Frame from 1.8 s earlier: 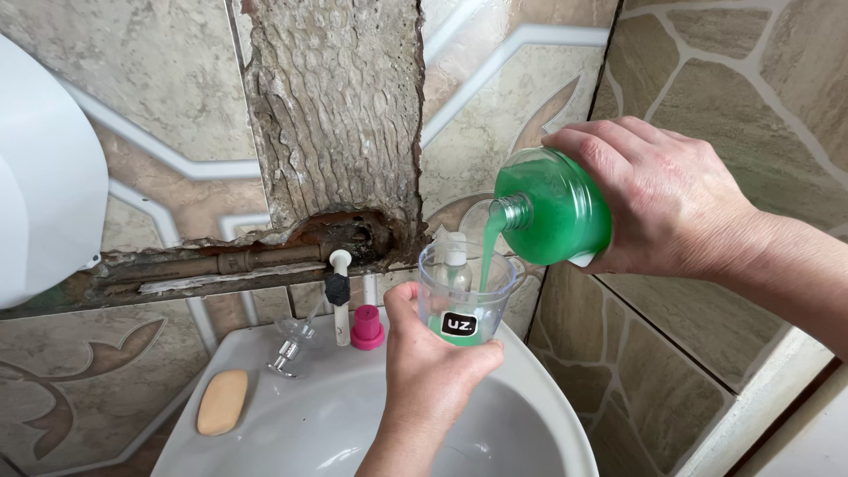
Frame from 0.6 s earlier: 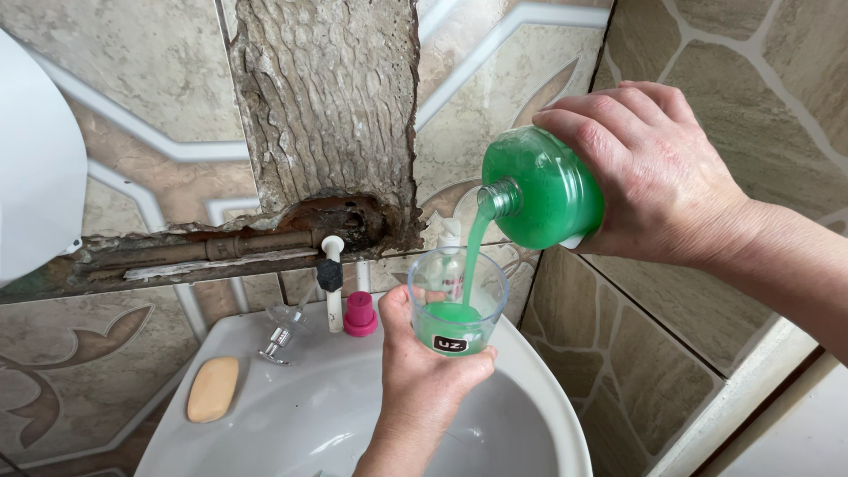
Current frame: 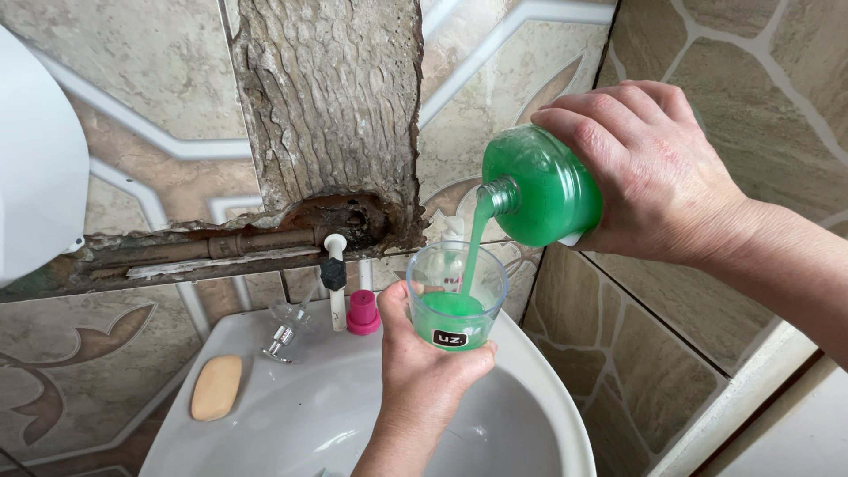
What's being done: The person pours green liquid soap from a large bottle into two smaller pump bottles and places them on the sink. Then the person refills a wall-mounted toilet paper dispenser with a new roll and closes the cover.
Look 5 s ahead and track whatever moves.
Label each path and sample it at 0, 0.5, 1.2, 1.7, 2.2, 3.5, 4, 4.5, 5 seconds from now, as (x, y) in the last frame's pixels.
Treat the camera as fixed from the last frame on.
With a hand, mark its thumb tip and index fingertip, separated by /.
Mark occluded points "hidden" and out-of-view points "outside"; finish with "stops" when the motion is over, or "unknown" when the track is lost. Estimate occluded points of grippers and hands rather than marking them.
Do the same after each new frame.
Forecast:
large green soap refill bottle: (550, 183) (550, 180) (548, 178) (546, 173) (541, 176) (526, 214) (522, 212) (518, 220) (528, 290)
clear soap dispenser cup with uz label: (456, 299) (455, 302) (453, 304) (452, 308) (451, 307) (451, 303) (448, 301) (444, 304) (419, 321)
left hand: (490, 342)/(424, 286) (489, 344)/(417, 282) (482, 349)/(416, 290) (480, 350)/(419, 293) (478, 350)/(420, 295) (476, 344)/(420, 294) (476, 343)/(417, 291) (472, 343)/(413, 291) (450, 358)/(393, 316)
right hand: (562, 223)/(539, 119) (560, 219)/(536, 120) (544, 224)/(531, 117) (550, 208)/(529, 112) (547, 205)/(524, 115) (525, 279)/(530, 142) (524, 280)/(533, 146) (511, 288)/(528, 155) (511, 286)/(546, 230)

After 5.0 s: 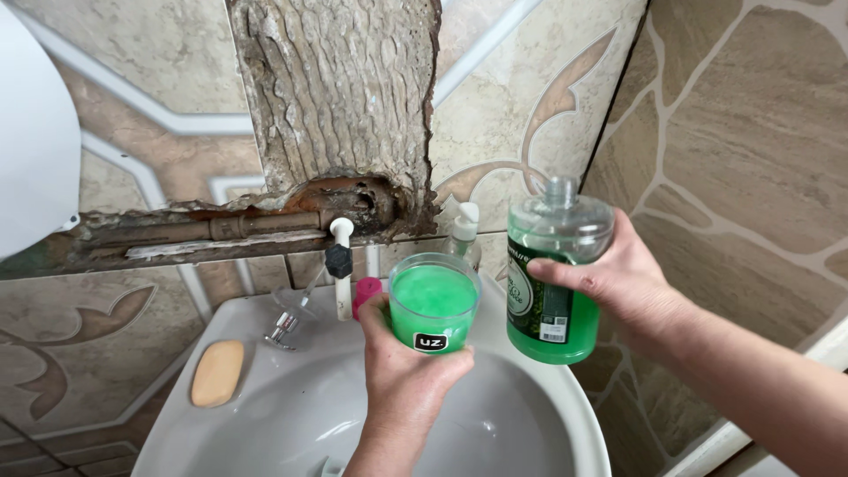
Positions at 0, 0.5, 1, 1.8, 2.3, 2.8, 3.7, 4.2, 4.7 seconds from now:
large green soap refill bottle: (555, 276) (532, 279) (521, 277) stops
clear soap dispenser cup with uz label: (433, 305) (408, 335) (408, 330) (232, 387) (109, 405) (104, 411) (199, 349) (283, 315) (296, 299)
chrome pump with clear lid: (289, 318) (289, 318) (289, 318) hidden hidden hidden (288, 57) (295, 206) (303, 215)
left hand: (466, 344)/(405, 299) (441, 374)/(375, 320) (442, 370)/(376, 313) (315, 423)/(243, 354) (247, 434)/(183, 361) (246, 441)/(188, 376) (316, 404)/(275, 313) (378, 383)/(338, 291) (384, 365)/(339, 282)
right hand: (533, 270)/(571, 210) (507, 284)/(565, 233) (501, 295)/(559, 223) (289, 289)/(281, 278) (294, 341)/(262, 323) (282, 333)/(275, 306) (338, 103)/(334, 41) (338, 309)/(315, 197) (339, 323)/(317, 219)

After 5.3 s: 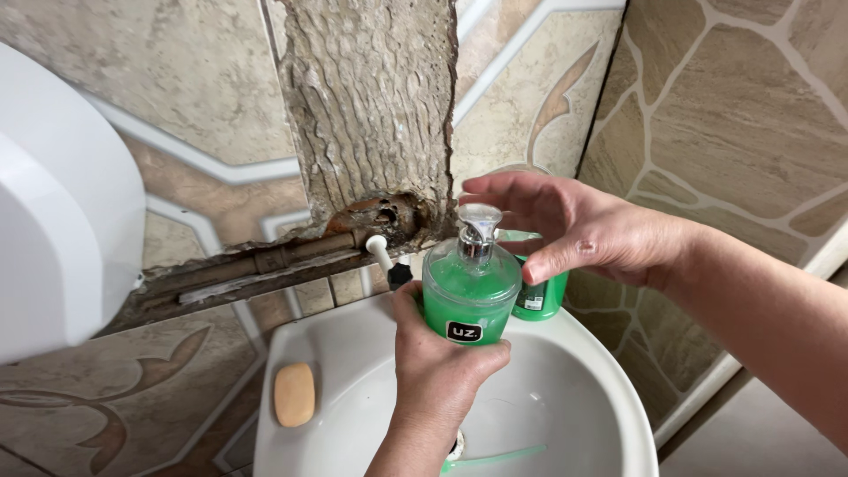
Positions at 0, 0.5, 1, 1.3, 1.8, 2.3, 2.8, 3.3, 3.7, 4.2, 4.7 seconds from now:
clear soap dispenser cup with uz label: (470, 299) (474, 304) (453, 293) (452, 287) (448, 274) stops
chrome pump with clear lid: (474, 249) (477, 269) (452, 264) (451, 256) (446, 243) stops
small clear bottle with pink nelô print: (486, 258) (486, 258) (486, 258) (486, 258) (486, 258) (486, 258) (486, 258) (499, 194) (545, 248) (526, 349) (548, 376)
white pump with dip tube: (483, 219) (483, 219) (483, 219) (483, 219) (483, 219) (483, 219) (477, 214) (497, 147) (562, 183) (572, 289) (573, 274)
left hand: (500, 342)/(438, 290) (505, 330)/(450, 297) (483, 314)/(426, 289) (480, 305)/(424, 290) (476, 293)/(425, 291) (487, 305)/(458, 305) (496, 283)/(468, 267) (507, 263)/(486, 255) (557, 283)/(525, 260) (533, 406)/(514, 376) (575, 418)/(556, 387)
right hand: (526, 276)/(460, 187) (551, 327)/(544, 315) (554, 356)/(547, 348) (558, 365)/(554, 358) (561, 375)/(556, 366) (570, 282)/(573, 279) (484, 214)/(475, 196) (497, 161)/(492, 137) (549, 190)/(565, 191) (546, 288)/(581, 305) (542, 270)/(549, 278)

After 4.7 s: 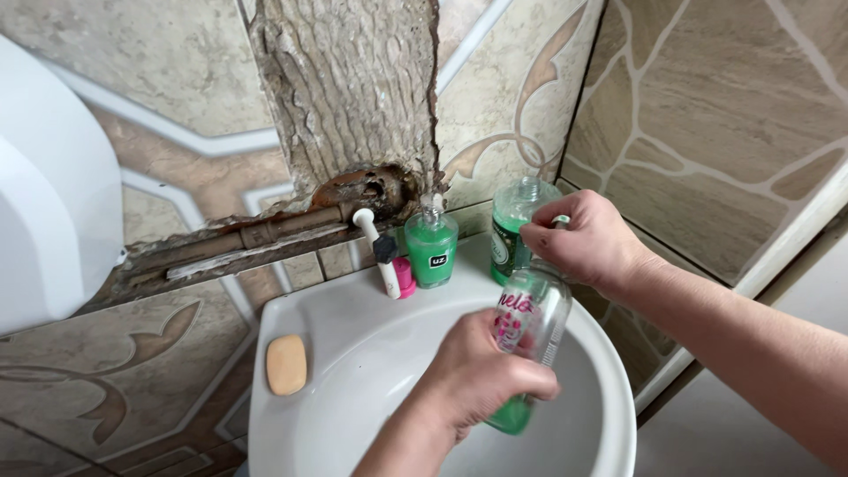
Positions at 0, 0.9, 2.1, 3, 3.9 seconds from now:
small clear bottle with pink nelô print: (525, 342) (466, 345) (402, 365) (491, 306) (453, 276)
white pump with dip tube: (554, 241) (536, 276) (564, 236) (458, 230) (411, 244)
left hand: (548, 381)/(532, 352) (468, 404)/(480, 340) (422, 418)/(420, 368) (531, 351)/(524, 303) (495, 303)/(461, 282)
right hand: (522, 237)/(530, 246) (525, 301)/(500, 283) (554, 244)/(552, 228) (530, 291)/(501, 310) (494, 241)/(539, 199)

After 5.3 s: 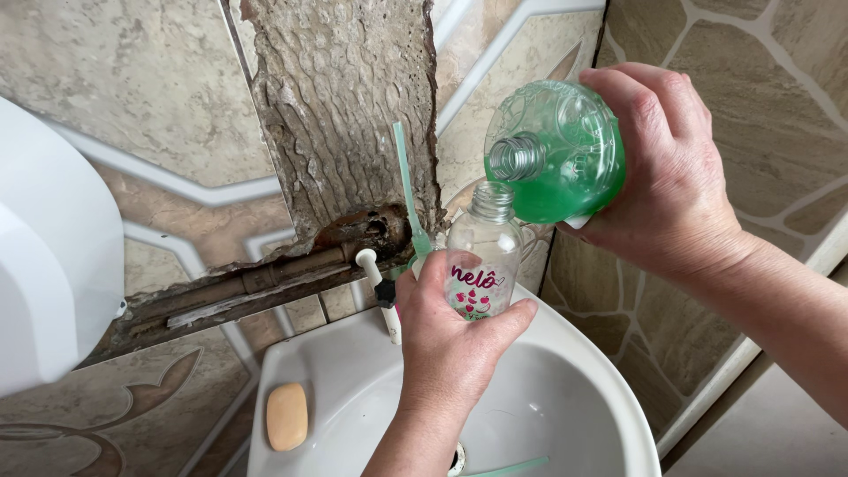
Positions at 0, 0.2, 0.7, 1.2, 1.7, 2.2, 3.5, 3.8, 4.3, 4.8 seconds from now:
large green soap refill bottle: (559, 152) (564, 150) (569, 146) (571, 142) (572, 138) (574, 138) (585, 121) (587, 115) stops
left hand: (532, 305)/(474, 259) (531, 307)/(473, 260) (533, 309)/(472, 258) (535, 310)/(477, 260) (534, 312)/(476, 266) (534, 315)/(472, 268) (530, 321)/(469, 272) stops
right hand: (553, 202)/(588, 78) (557, 196)/(592, 73) (565, 185)/(599, 63) (566, 188)/(596, 60) (566, 185)/(596, 58) (568, 186)/(597, 54) (575, 165)/(609, 38) (577, 173)/(611, 30) (582, 172)/(606, 31) (576, 164)/(601, 28)

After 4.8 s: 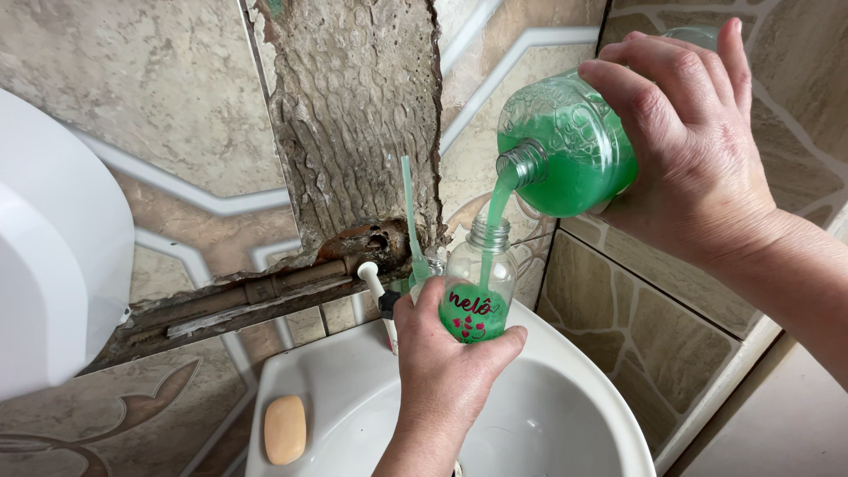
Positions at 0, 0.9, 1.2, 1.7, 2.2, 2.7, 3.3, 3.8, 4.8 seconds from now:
large green soap refill bottle: (572, 142) (573, 148) (572, 138) (572, 141) (568, 143) (558, 163) (552, 187) (548, 264) (573, 265)
small clear bottle with pink nelô print: (478, 285) (475, 287) (476, 286) (480, 283) (480, 282) (479, 272) (469, 270) (469, 274) (524, 285)
white pump with dip tube: (419, 262) (417, 263) (416, 262) (420, 259) (421, 258) (419, 251) (412, 252) (415, 255) (471, 269)
left hand: (523, 334)/(469, 288) (519, 331)/(470, 289) (519, 330)/(472, 289) (522, 329)/(473, 285) (522, 326)/(479, 289) (522, 318)/(482, 287) (514, 315)/(468, 271) (512, 314)/(472, 277) (582, 312)/(533, 272)
right hand: (566, 187)/(589, 70) (568, 182)/(599, 82) (565, 172)/(601, 83) (567, 186)/(593, 67) (567, 190)/(585, 71) (560, 214)/(576, 89) (541, 249)/(585, 131) (523, 274)/(553, 216) (563, 248)/(558, 232)

